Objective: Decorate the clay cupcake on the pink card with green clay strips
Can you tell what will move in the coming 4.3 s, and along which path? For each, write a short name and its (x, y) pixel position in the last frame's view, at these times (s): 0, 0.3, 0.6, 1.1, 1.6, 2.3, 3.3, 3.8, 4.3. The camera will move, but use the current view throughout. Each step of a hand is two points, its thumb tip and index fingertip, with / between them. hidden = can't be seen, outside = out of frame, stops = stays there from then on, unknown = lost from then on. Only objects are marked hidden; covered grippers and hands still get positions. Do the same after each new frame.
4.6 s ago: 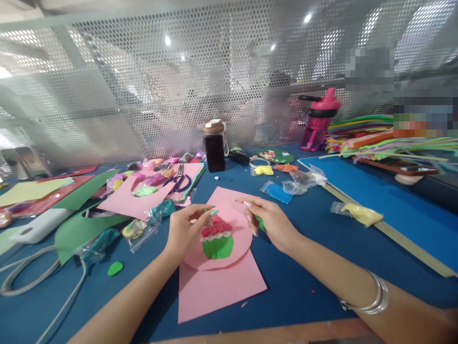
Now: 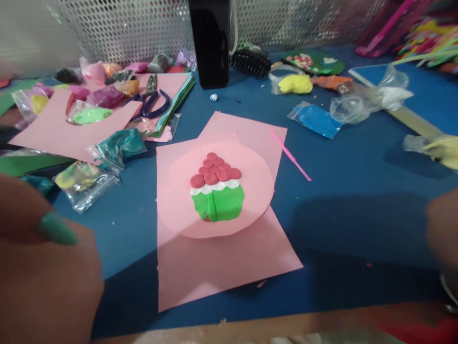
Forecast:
thin green clay strip: hidden hidden hidden hidden (226, 165) (232, 195) hidden hidden hidden

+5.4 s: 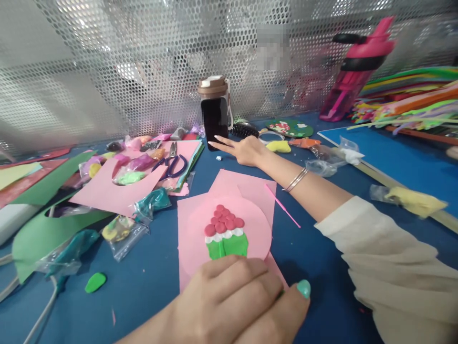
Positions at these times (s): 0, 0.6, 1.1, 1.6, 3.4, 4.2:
left hand: (290, 309)/(301, 293) (254, 256)/(266, 251) outside/(351, 289) outside/(363, 305) outside outside/(393, 330)
right hand: (240, 150)/(212, 143) (248, 174)/(250, 173) unknown

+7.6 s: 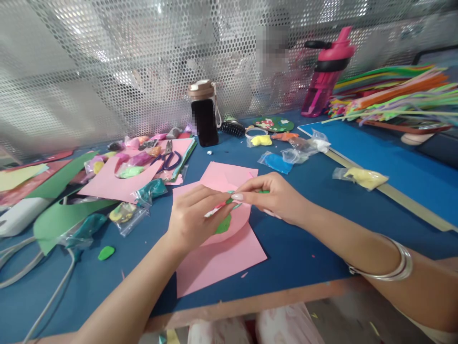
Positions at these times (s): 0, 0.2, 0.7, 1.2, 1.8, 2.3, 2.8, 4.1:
left hand: (232, 203)/(233, 200) (230, 202)/(232, 200) (231, 202)/(234, 198) (231, 204)/(235, 196) (234, 205)/(234, 186) (229, 199)/(234, 198) (225, 188)/(237, 199) (228, 194)/(234, 202)
right hand: (233, 198)/(232, 202) (236, 194)/(232, 202) (230, 197)/(233, 205) (230, 202)/(237, 209) (232, 196)/(243, 209) (240, 184)/(237, 199) (231, 198)/(221, 191) (243, 165)/(232, 195)

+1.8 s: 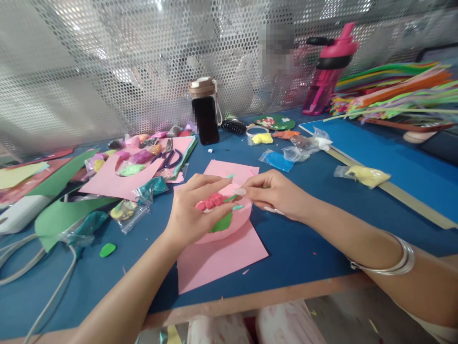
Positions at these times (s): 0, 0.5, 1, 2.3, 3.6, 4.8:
green clay lump: hidden hidden (264, 190) (266, 191) hidden (268, 202)
thin green clay strip: (231, 199) (234, 193) (226, 195) (235, 188) (235, 188) (232, 192)
left hand: (235, 203)/(235, 183) (230, 196)/(236, 196) (226, 185)/(239, 197) (230, 191)/(236, 199) (228, 190)/(229, 198) (225, 188)/(226, 195)
right hand: (234, 193)/(244, 206) (242, 181)/(238, 196) (232, 196)/(223, 188) (245, 163)/(233, 192) (238, 185)/(251, 204) (239, 187)/(258, 212)

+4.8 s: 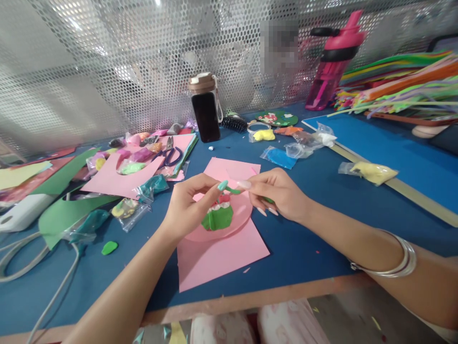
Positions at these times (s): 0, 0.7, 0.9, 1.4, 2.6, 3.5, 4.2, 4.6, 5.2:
green clay lump: (269, 201) (266, 189) (265, 194) (268, 214) (261, 222) hidden (258, 224) stops
thin green clay strip: (233, 190) (219, 201) (225, 207) (227, 215) (226, 216) (227, 218) stops
left hand: (225, 187)/(226, 194) (218, 194)/(221, 193) (224, 208)/(228, 211) (224, 215)/(229, 216) (220, 211)/(229, 209) (221, 205)/(223, 196) (222, 202)/(224, 193) (222, 204)/(223, 192) (224, 211)/(221, 180)
right hand: (239, 185)/(259, 211) (244, 191)/(229, 186) (243, 197)/(234, 199) (257, 228)/(266, 239) (250, 237)/(259, 246) unknown

